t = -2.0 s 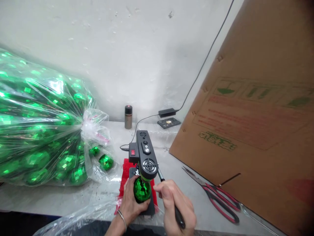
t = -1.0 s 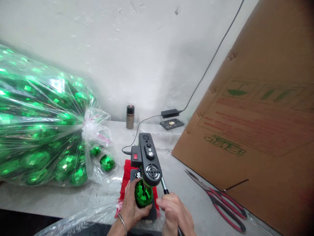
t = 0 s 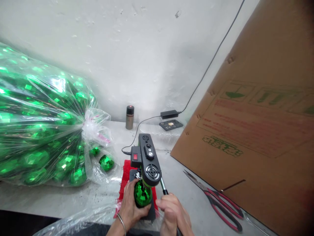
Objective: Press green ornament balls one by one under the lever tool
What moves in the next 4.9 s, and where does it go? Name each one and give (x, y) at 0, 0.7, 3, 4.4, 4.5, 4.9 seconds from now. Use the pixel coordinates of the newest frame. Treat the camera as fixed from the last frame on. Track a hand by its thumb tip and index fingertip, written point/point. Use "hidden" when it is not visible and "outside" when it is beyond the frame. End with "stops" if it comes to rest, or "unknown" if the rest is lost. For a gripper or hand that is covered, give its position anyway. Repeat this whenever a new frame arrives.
green faceted ornament ball: (106, 163) (106, 163) (108, 170) (142, 193) stops
metal press lever with black grip: (172, 214) (172, 215) (173, 207) (176, 209) (176, 209) (172, 211)
left hand: (145, 202)/(139, 181) (145, 201)/(139, 180) (109, 168)/(106, 158) (147, 201)/(138, 179) stops
right hand: (167, 206)/(155, 205) (168, 208)/(155, 206) (166, 194)/(157, 201) (167, 194)/(158, 200) (167, 195)/(158, 202) (166, 200)/(155, 202)

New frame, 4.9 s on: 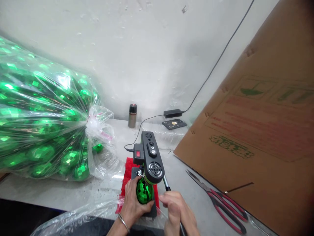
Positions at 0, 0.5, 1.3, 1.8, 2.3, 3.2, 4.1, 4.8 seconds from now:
green faceted ornament ball: (98, 147) (98, 147) (98, 147) (98, 147) (98, 147) (98, 147) (98, 147) (102, 164)
metal press lever with black grip: (176, 211) (175, 210) (174, 210) (175, 211) (174, 211) (168, 214) hidden hidden
right hand: (169, 199)/(157, 201) (170, 201)/(157, 200) (170, 201)/(158, 201) (171, 202)/(158, 201) (169, 203)/(157, 200) (166, 209)/(153, 204) unknown

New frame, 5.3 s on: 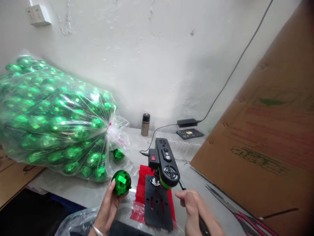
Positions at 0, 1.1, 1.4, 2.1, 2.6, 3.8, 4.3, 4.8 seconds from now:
green faceted ornament ball: (121, 183) (153, 199) (143, 192) (156, 198) (159, 201) stops
metal press lever with black grip: hidden (196, 210) (194, 210) (195, 207) (195, 215) (192, 216) stops
left hand: (116, 178)/(118, 176) (158, 206)/(147, 185) (141, 190)/(141, 183) (160, 207)/(151, 186) (163, 211)/(152, 187) stops

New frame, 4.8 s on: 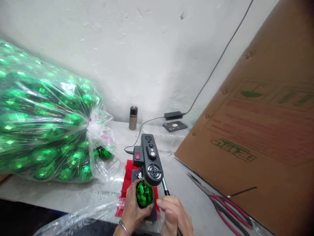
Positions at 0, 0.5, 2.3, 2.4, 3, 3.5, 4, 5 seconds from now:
green faceted ornament ball: (104, 153) (104, 153) (106, 156) (110, 160) (136, 194) (143, 196) (134, 192) (145, 194)
metal press lever with black grip: (173, 214) (165, 213) (174, 209) (174, 209) (177, 208) (177, 210) stops
left hand: (148, 202)/(139, 181) (148, 203)/(140, 181) (117, 150)/(111, 149) unknown
right hand: (168, 207)/(156, 204) (163, 216)/(151, 209) (166, 197)/(157, 202) (165, 196)/(158, 203) (168, 192)/(160, 199) (169, 196)/(159, 201) stops

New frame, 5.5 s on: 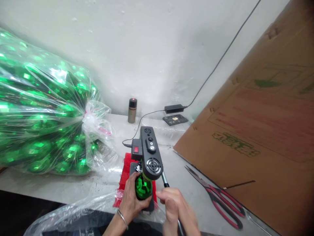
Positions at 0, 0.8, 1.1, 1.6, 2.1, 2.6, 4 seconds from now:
green faceted ornament ball: (143, 187) (143, 187) (143, 188) (143, 187) (144, 187) (144, 186) (136, 189)
left hand: (146, 194)/(138, 173) (146, 195)/(138, 173) (146, 196)/(138, 173) (145, 196)/(139, 174) (145, 195)/(139, 173) (146, 195)/(139, 174) (139, 200)/(129, 176)
right hand: (167, 196)/(155, 199) (168, 196)/(155, 198) (169, 197)/(155, 199) (169, 200)/(155, 198) (168, 201)/(155, 199) (169, 202)/(155, 200) (170, 187)/(157, 190)

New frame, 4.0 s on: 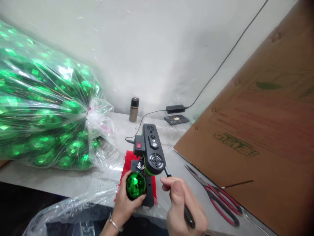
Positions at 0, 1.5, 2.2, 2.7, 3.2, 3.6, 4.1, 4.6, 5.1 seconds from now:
green faceted ornament ball: hidden (111, 141) (119, 176) (119, 180) (118, 174) (130, 180) (138, 181) (143, 182) (143, 182)
left hand: (139, 196)/(129, 173) (117, 138)/(113, 137) (111, 171)/(119, 170) (119, 180)/(120, 170) (115, 171)/(110, 165) (132, 181)/(125, 169) (141, 188)/(133, 168) (147, 189)/(138, 169) (147, 189)/(139, 169)

